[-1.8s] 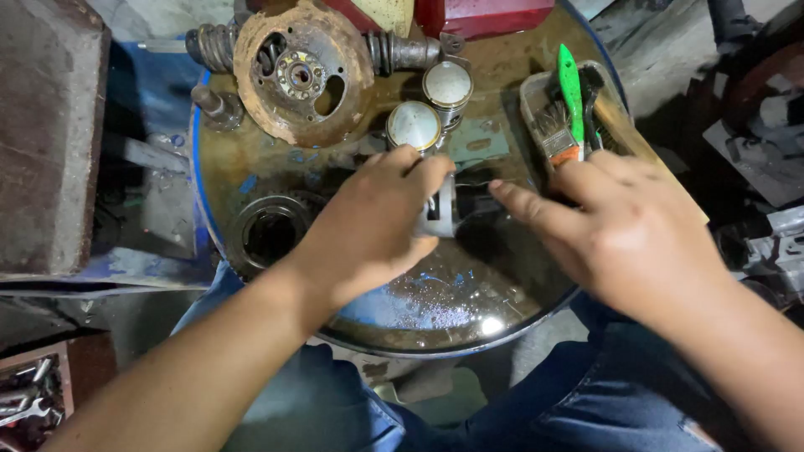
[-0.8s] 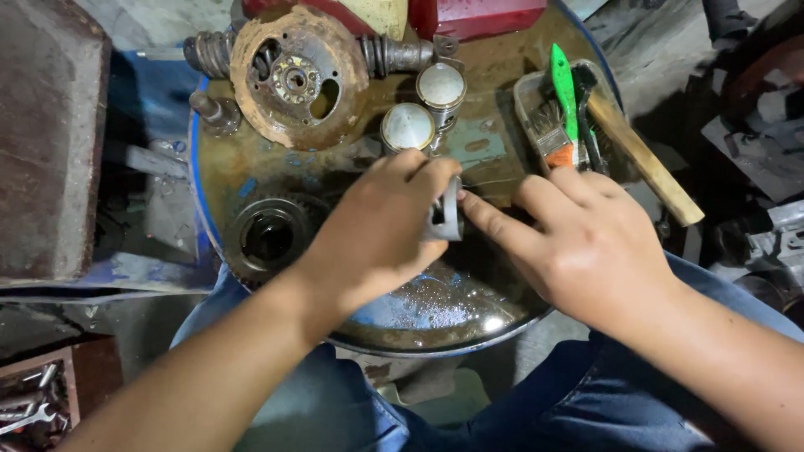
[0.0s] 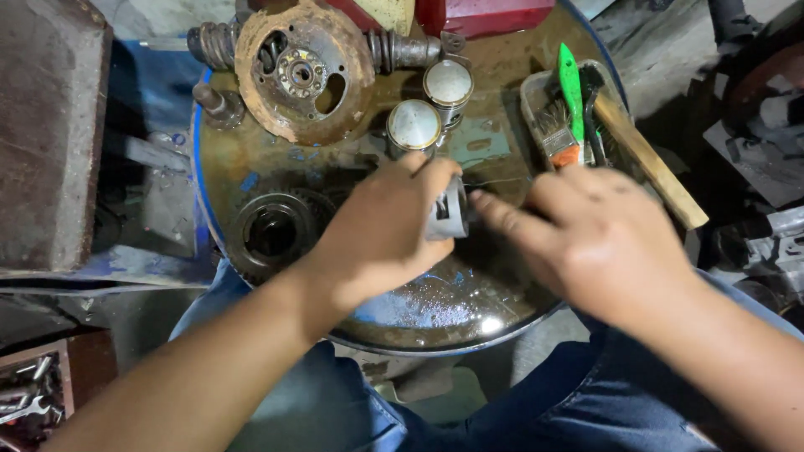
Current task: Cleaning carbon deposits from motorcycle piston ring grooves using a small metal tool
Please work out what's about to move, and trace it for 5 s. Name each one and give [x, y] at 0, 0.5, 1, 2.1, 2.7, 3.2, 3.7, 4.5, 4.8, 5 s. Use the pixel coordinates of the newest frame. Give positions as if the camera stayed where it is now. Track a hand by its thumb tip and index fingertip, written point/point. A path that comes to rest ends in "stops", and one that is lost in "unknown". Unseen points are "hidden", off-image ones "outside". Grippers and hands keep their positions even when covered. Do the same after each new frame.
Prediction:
grey metal piston: [443, 208] [447, 215] [441, 210] [440, 210] [435, 216] [428, 211] [433, 212] [407, 205] [405, 208] [403, 212]
small black cleaning brush: [477, 201] [476, 207] [476, 208] [478, 201] [466, 208] [475, 204] [490, 199] [589, 124] [589, 114] [584, 119]
left hand: [445, 244]/[456, 182] [450, 250]/[458, 186] [442, 247]/[451, 184] [435, 244]/[451, 184] [418, 245]/[441, 190] [412, 240]/[437, 169] [404, 202]/[453, 167] [374, 215]/[425, 161] [373, 203]/[425, 165] [371, 213]/[425, 173]
right hand: [508, 218]/[480, 193] [527, 218]/[473, 199] [511, 233]/[476, 199] [509, 225]/[482, 191] [490, 230]/[467, 200] [491, 219]/[476, 191] [499, 215]/[489, 186] [613, 146]/[597, 109] [617, 138]/[593, 102] [607, 145]/[581, 108]

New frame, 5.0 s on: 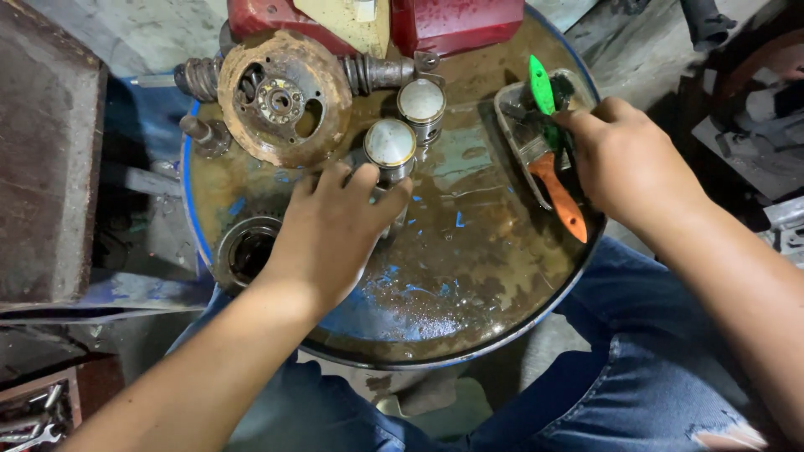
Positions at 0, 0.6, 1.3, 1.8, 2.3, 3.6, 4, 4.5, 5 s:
grey metal piston: [386, 223] [380, 234] [406, 234] [408, 238] [411, 244] [412, 235] [419, 234] [427, 231] [428, 235]
small black cleaning brush: [560, 123] [561, 126] [570, 112] [544, 165] [489, 227] [463, 217] [478, 208] [485, 203] [492, 216]
left hand: [355, 226]/[405, 185] [353, 243]/[404, 191] [383, 251]/[440, 200] [406, 271]/[422, 205] [415, 281]/[426, 211] [425, 268]/[416, 210] [447, 261]/[409, 218] [456, 255]/[419, 216] [428, 263]/[438, 212]
right hand: [584, 147]/[557, 113] [577, 146]/[555, 121] [595, 141]/[570, 102] [571, 176]/[565, 162] [516, 233]/[503, 214] [475, 226]/[478, 212] [490, 214]/[498, 205] [500, 205]/[505, 190] [501, 219]/[525, 197]

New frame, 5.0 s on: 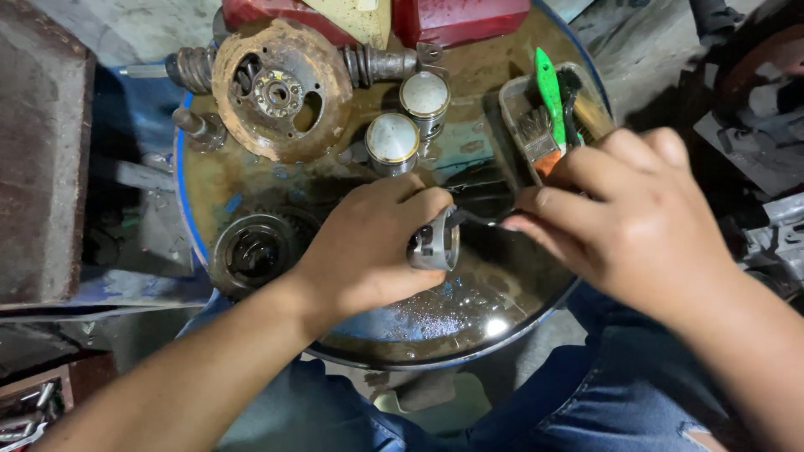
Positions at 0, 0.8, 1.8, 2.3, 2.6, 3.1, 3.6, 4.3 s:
small black cleaning brush: [500, 220] [497, 229] [493, 216] [477, 234] [479, 231] [480, 232] [472, 247] [478, 243]
left hand: [433, 267]/[444, 214] [430, 283]/[449, 227] [438, 266]/[441, 215] [451, 275]/[445, 234] [459, 288]/[457, 226] [457, 277]/[442, 246] [461, 278]/[447, 246] [457, 293]/[442, 256]
right hand: [509, 222]/[534, 201] [503, 238]/[523, 213] [496, 226]/[530, 209] [485, 239]/[493, 221] [486, 231]/[497, 219] [490, 226]/[506, 225] [487, 231]/[489, 233] [485, 235]/[499, 228]

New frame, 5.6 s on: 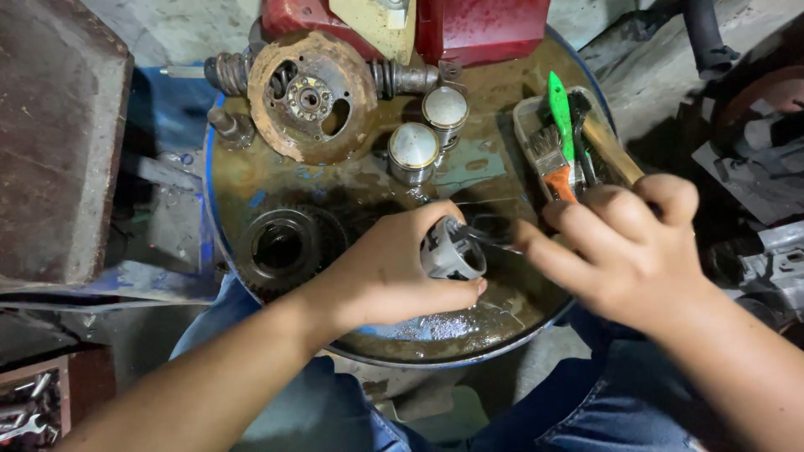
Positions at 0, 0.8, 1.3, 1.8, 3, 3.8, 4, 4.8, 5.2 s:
small black cleaning brush: [506, 240] [500, 242] [491, 249] [486, 254] [476, 255] [481, 256] [501, 244] [489, 248] [482, 248]
left hand: [480, 291]/[463, 259] [476, 284]/[457, 256] [477, 285]/[458, 251] [479, 290]/[459, 258] [474, 290]/[452, 260] [479, 295]/[466, 260] [483, 291]/[474, 247] [473, 299]/[459, 259] [472, 299]/[459, 262]
right hand: [541, 227]/[522, 226] [500, 239]/[515, 230] [494, 247]/[505, 238] [486, 251]/[496, 246] [473, 257]/[489, 249] [499, 258]/[489, 253] [517, 227]/[514, 229] [509, 238]/[501, 236] [512, 237]/[493, 239]

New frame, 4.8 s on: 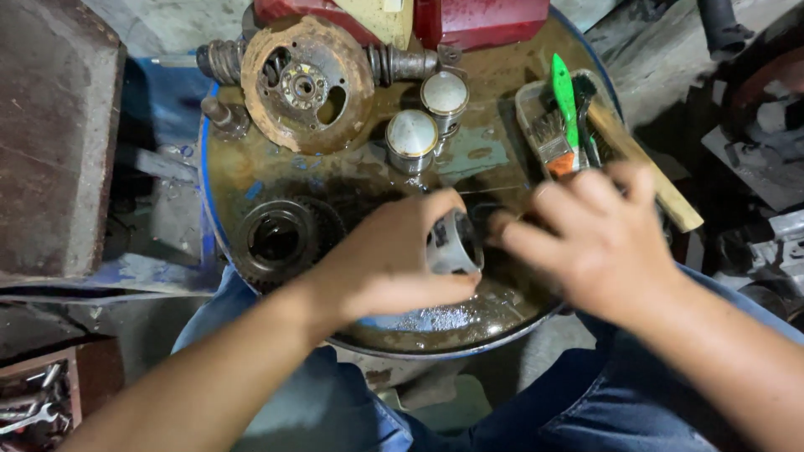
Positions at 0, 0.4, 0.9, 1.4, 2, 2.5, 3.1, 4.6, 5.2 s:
small black cleaning brush: [490, 234] [483, 233] [493, 219] [502, 217] [486, 238] [480, 244] [495, 223] [483, 241] [482, 248]
left hand: [473, 285]/[459, 245] [472, 286]/[458, 248] [478, 271]/[461, 236] [478, 271]/[460, 233] [475, 280]/[463, 242] [477, 280]/[452, 248] [468, 268]/[449, 231] [471, 280]/[457, 241] [472, 289]/[452, 255]
right hand: [510, 223]/[502, 221] [513, 222]/[494, 224] [496, 214]/[510, 206] [513, 200]/[524, 205] [505, 236]/[495, 236] [499, 242]/[487, 240] [501, 214]/[514, 205] [493, 242]/[492, 237] [499, 234]/[491, 237]

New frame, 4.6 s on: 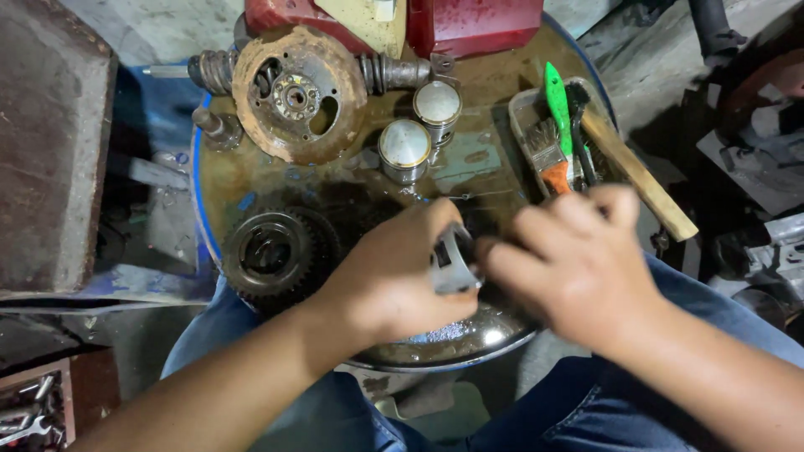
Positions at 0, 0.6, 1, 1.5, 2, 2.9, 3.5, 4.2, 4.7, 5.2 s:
grey metal piston: [452, 261] [451, 268] [456, 264] [458, 266] [458, 267] [457, 259] [458, 258] [460, 279] [460, 273] [466, 269]
small black cleaning brush: [477, 254] [476, 261] [479, 255] [482, 255] [481, 257] [480, 250] [489, 243] [481, 267] [488, 257] [501, 243]
left hand: [466, 293]/[451, 253] [467, 302]/[447, 267] [478, 301]/[458, 258] [475, 300]/[457, 259] [474, 301]/[457, 262] [473, 289]/[453, 249] [474, 293]/[456, 250] [481, 311]/[454, 265] [479, 311]/[460, 261] [486, 306]/[465, 260]
right hand: [487, 255]/[486, 250] [493, 247]/[485, 250] [490, 260]/[484, 256] [499, 248]/[491, 244] [498, 253]/[490, 247] [492, 251]/[486, 239] [509, 232]/[502, 231] [504, 253]/[485, 260] [504, 253]/[500, 254] [518, 247]/[515, 244]

